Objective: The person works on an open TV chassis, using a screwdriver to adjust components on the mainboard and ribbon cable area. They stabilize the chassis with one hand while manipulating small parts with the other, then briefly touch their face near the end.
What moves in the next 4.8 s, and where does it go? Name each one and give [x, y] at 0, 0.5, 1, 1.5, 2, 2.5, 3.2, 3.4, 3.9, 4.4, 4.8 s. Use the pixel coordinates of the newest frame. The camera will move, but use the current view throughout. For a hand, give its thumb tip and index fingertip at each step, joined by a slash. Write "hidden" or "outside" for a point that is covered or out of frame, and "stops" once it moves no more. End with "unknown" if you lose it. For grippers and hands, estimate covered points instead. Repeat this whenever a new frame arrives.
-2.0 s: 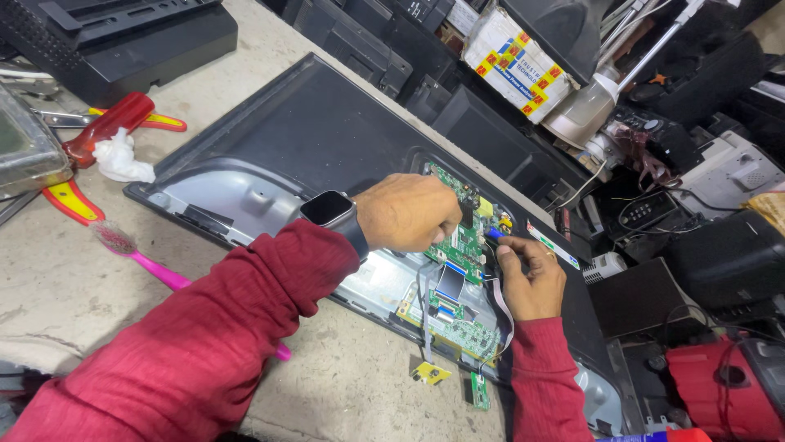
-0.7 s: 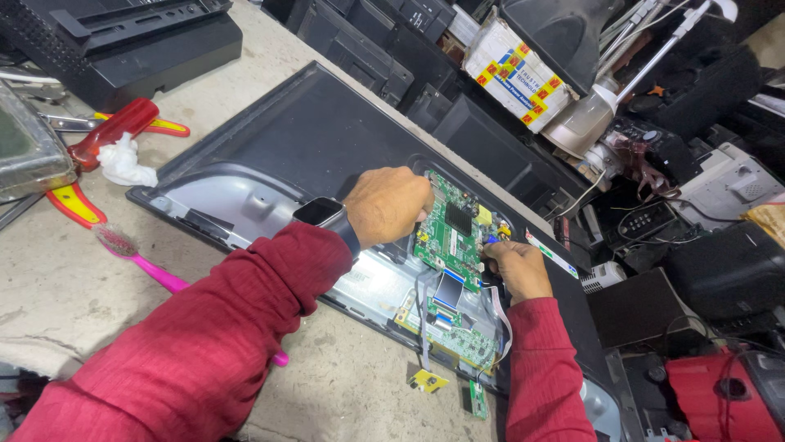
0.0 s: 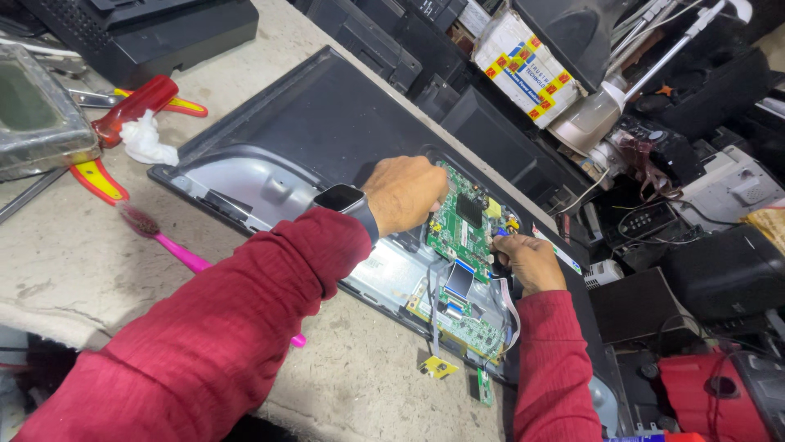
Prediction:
right hand: [498, 240]/[493, 249] [496, 238]/[491, 250] [494, 239]/[489, 250] [496, 242]/[487, 248] [494, 244]/[485, 249] [495, 245]/[485, 249] [496, 242]/[487, 248] [495, 240]/[488, 249] [540, 234]/[518, 242] [502, 239]/[521, 211] [493, 241]/[509, 213]

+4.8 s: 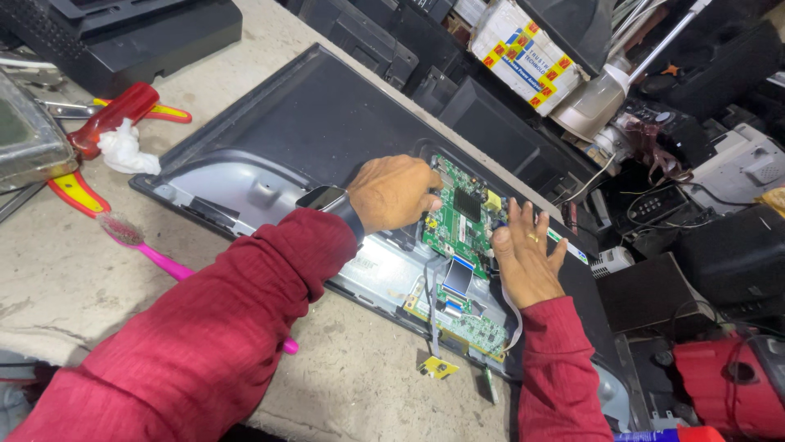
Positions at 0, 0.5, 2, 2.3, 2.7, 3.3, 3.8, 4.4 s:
left hand: [437, 206]/[436, 192] [448, 218]/[439, 196] [413, 295]/[451, 184] [417, 291]/[452, 180] [420, 292]/[449, 180] [409, 297]/[453, 183] [402, 301]/[455, 196] [404, 293]/[450, 184]
right hand: [500, 234]/[516, 203] [535, 227]/[546, 199] unknown

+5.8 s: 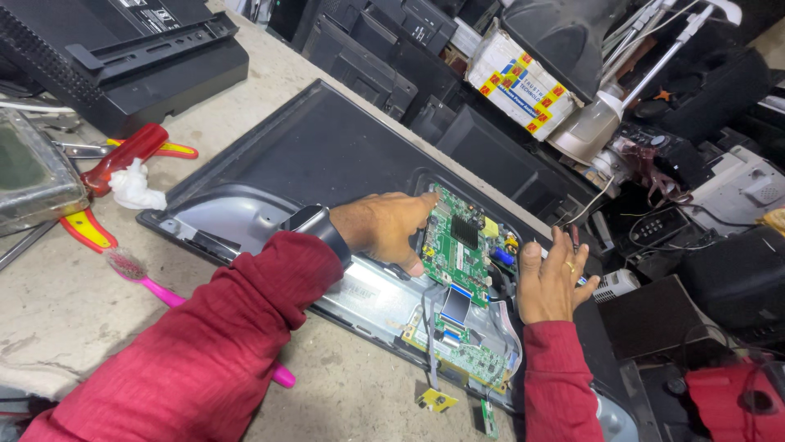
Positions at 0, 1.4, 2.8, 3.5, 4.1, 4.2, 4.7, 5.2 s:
left hand: [414, 274]/[435, 191] [412, 273]/[430, 198] [415, 272]/[434, 192] [469, 260]/[432, 166] [422, 232]/[390, 184] stops
right hand: [531, 245]/[557, 229] [524, 250]/[550, 230] [549, 241]/[584, 227] [511, 270]/[535, 218] [551, 242]/[540, 245] [541, 244]/[537, 255] [519, 264]/[514, 266] [497, 266]/[495, 267]

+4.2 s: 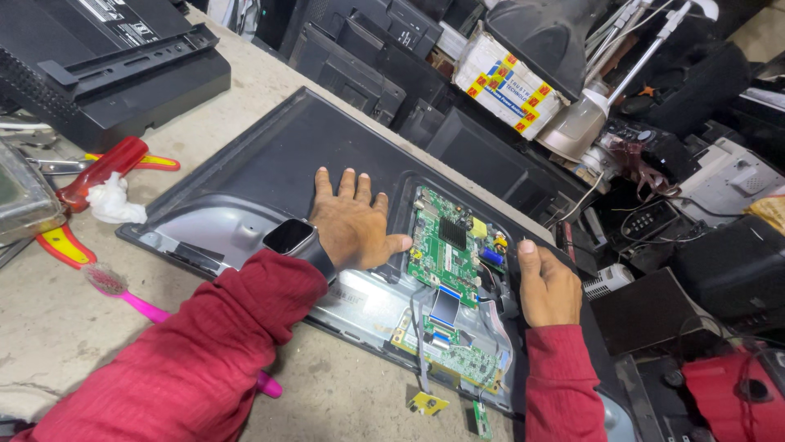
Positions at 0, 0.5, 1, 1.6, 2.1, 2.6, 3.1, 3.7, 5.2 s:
thin black cable with white connector: [477, 281] [477, 281] [480, 269] [481, 268] [484, 266] [481, 266] stops
left hand: [408, 238]/[378, 192] [406, 238]/[378, 190] [405, 235]/[376, 190] [406, 235]/[378, 191] [409, 239]/[382, 192] [406, 239]/[379, 193] [405, 240]/[379, 193] [405, 237]/[397, 195] [409, 243]/[408, 234]
right hand: [528, 243]/[525, 254] [508, 264]/[503, 266] [487, 267]/[485, 268] [489, 262]/[481, 269] [489, 261]/[485, 272] [484, 261]/[481, 270] [484, 263]/[479, 272] [488, 260]/[480, 269] [487, 269]/[479, 267]

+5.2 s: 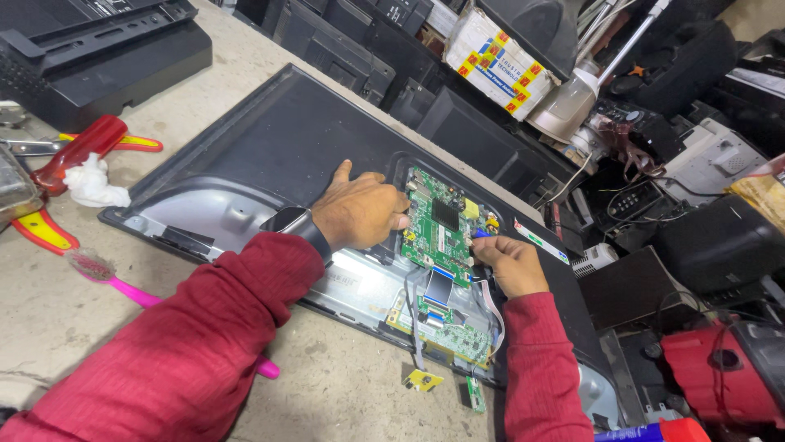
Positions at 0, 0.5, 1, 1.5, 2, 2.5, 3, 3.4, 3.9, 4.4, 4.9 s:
left hand: [404, 223]/[402, 214] [398, 222]/[409, 201] [398, 223]/[410, 200] [400, 223]/[407, 215] [398, 223]/[402, 212] stops

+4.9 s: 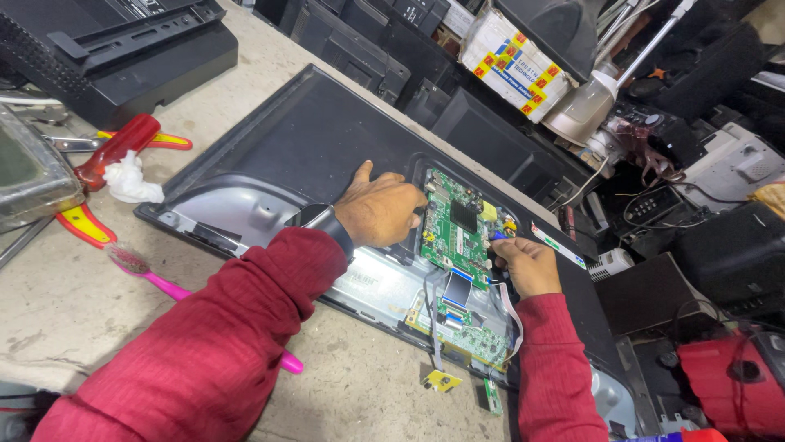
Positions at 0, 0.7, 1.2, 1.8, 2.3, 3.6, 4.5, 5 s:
left hand: [416, 223]/[420, 208] [411, 218]/[416, 202] [410, 219]/[415, 202] [408, 221]/[417, 195] [450, 192]/[403, 119] [482, 183]/[472, 78] [417, 162]/[400, 69] [405, 200]/[388, 122]
right hand: [500, 244]/[492, 249] [498, 241]/[491, 250] [497, 242]/[491, 251] [503, 235]/[496, 248] [510, 223]/[570, 198] [560, 224]/[643, 204] [528, 235]/[520, 249] [501, 243]/[496, 256]

